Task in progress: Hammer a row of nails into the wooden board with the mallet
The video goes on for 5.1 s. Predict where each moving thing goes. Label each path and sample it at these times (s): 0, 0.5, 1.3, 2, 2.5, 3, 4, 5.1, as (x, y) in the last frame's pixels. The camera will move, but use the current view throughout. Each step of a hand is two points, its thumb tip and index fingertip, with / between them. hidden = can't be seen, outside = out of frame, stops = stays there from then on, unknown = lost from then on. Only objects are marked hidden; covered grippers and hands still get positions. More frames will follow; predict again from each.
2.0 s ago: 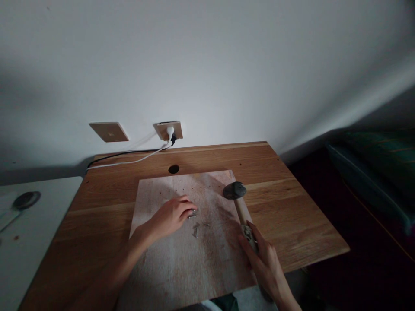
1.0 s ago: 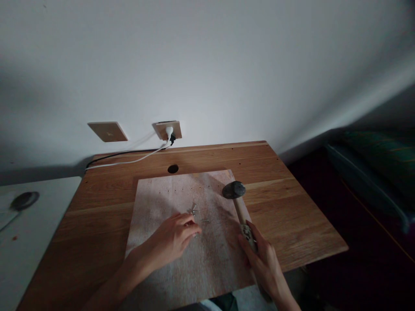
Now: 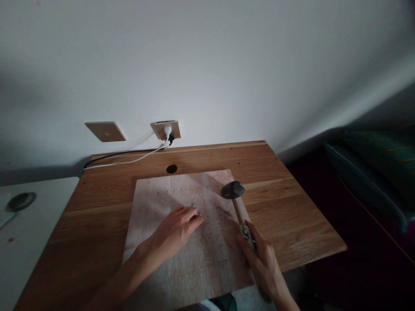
rubber mallet with wooden handle: (241, 216) (238, 215) (244, 214) (243, 215) (242, 212) (242, 213) (241, 214) (232, 201)
small metal nail: (200, 216) (201, 180) (218, 179) stops
left hand: (193, 222)/(202, 223) (201, 183)/(204, 182) (214, 184)/(219, 183) (212, 184)/(217, 184) (214, 185)/(216, 185) (213, 185)/(219, 180) (211, 185)/(218, 179) (212, 185)/(219, 177)
right hand: (239, 234)/(240, 223) (238, 233)/(238, 223) (242, 227)/(240, 221) (240, 227)/(239, 221) (240, 226)/(240, 219) (235, 214)/(236, 210) (232, 203)/(233, 204) (226, 192)/(223, 195)

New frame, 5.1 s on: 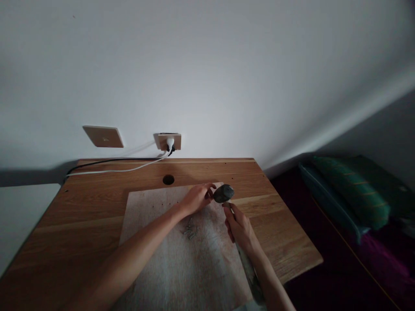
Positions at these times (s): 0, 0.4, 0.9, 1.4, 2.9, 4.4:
rubber mallet with wooden handle: (230, 216) (230, 216) (232, 215) (235, 215) (235, 229) (229, 221)
left hand: (210, 199)/(217, 191) (210, 199)/(217, 190) (211, 199)/(217, 190) (212, 199)/(217, 189) (185, 218)/(190, 218) (200, 199)/(209, 190)
right hand: (226, 207)/(220, 209) (225, 208)/(220, 208) (225, 208)/(220, 208) (229, 208)/(223, 206) (233, 222)/(227, 216) (223, 213)/(218, 211)

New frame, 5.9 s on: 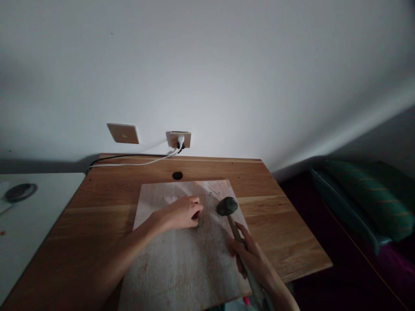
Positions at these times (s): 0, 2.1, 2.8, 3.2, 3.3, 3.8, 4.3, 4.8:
rubber mallet with wooden handle: (235, 231) (262, 230) (223, 215) (217, 215) (216, 215) (225, 209) (224, 209) (219, 212)
left hand: (195, 219)/(195, 220) (200, 193)/(202, 194) (200, 195)/(204, 192) (198, 195)/(205, 182) stops
right hand: (229, 235)/(230, 223) (243, 241)/(239, 252) (227, 226)/(223, 241) unknown

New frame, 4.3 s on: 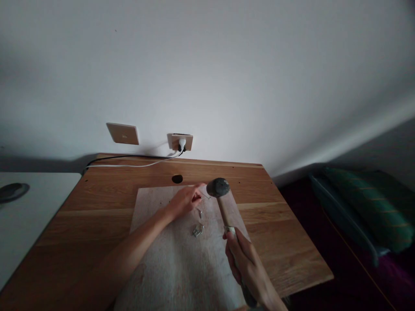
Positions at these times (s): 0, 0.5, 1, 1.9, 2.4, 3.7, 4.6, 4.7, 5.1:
rubber mallet with wooden handle: (225, 217) (220, 220) (230, 226) (228, 232) (224, 229) (210, 221) (226, 233) stops
small metal nail: hidden hidden (201, 210) (195, 195) stops
left hand: (199, 200)/(206, 186) (199, 200)/(206, 186) (200, 213)/(199, 209) (193, 199)/(192, 201) (192, 200)/(192, 200) (190, 201)/(198, 187) (205, 229)/(203, 226) (205, 233)/(206, 231) (201, 219)/(202, 223)
right hand: (226, 231)/(223, 245) (222, 232)/(219, 247) (234, 237)/(229, 248) (230, 244)/(228, 261) (228, 241)/(225, 258) (211, 232)/(210, 246) (228, 245)/(227, 262) stops

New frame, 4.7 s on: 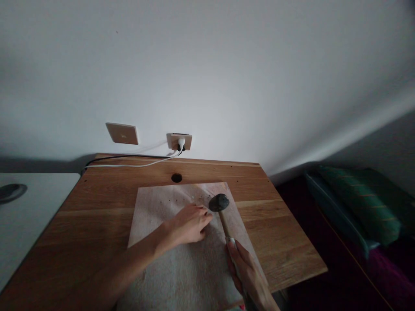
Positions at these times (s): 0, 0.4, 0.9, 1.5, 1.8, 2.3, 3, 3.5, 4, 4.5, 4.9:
rubber mallet with wooden handle: (226, 230) (226, 230) (226, 230) (226, 230) (225, 231) (201, 220) (201, 225) (222, 234) (222, 235) (221, 234) (195, 221)
small metal nail: hidden (206, 213) (185, 196) stops
left hand: (205, 230)/(206, 228) (200, 217)/(202, 220) (184, 198)/(186, 199) (184, 199)/(186, 201) (182, 199)/(188, 195) (181, 200)/(188, 189) (179, 201)/(186, 191) (198, 231)/(197, 237) (177, 199)/(182, 200) (176, 200)/(178, 201) (173, 201)/(180, 195)
right hand: (227, 240)/(227, 258) (227, 240)/(226, 256) (228, 239)/(226, 257) (227, 239)/(226, 257) (227, 240)/(226, 256) (203, 231)/(203, 246) (202, 236)/(202, 249) (224, 245)/(223, 263) (224, 246)/(221, 260) (222, 248)/(220, 256) (197, 232)/(197, 246)

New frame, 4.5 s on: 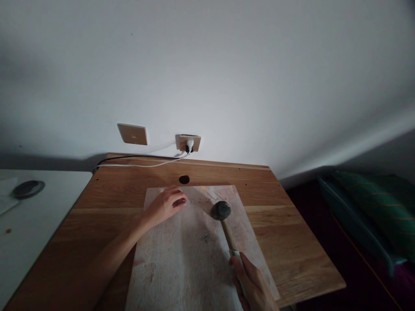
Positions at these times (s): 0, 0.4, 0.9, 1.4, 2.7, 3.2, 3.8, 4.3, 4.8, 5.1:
rubber mallet with wooden handle: (230, 239) (204, 225) (202, 227) (227, 240) (228, 242) (228, 243) (217, 240) (193, 227) (193, 228) (220, 235)
left hand: (184, 202)/(185, 203) (180, 203)/(187, 197) (179, 203)/(189, 191) (195, 222)/(197, 218) (174, 201)/(178, 205) (175, 202)/(177, 206) (175, 202)/(180, 202) (172, 203)/(181, 193) (171, 204)/(181, 193) (177, 206)/(180, 200)
right hand: (231, 254)/(227, 263) (206, 237)/(204, 251) (201, 238)/(200, 249) (231, 263)/(228, 263) (230, 260)/(225, 264) (230, 258)/(226, 270) (219, 257)/(217, 271) (192, 240)/(196, 257) (193, 240)/(196, 257) (222, 251)/(221, 262)

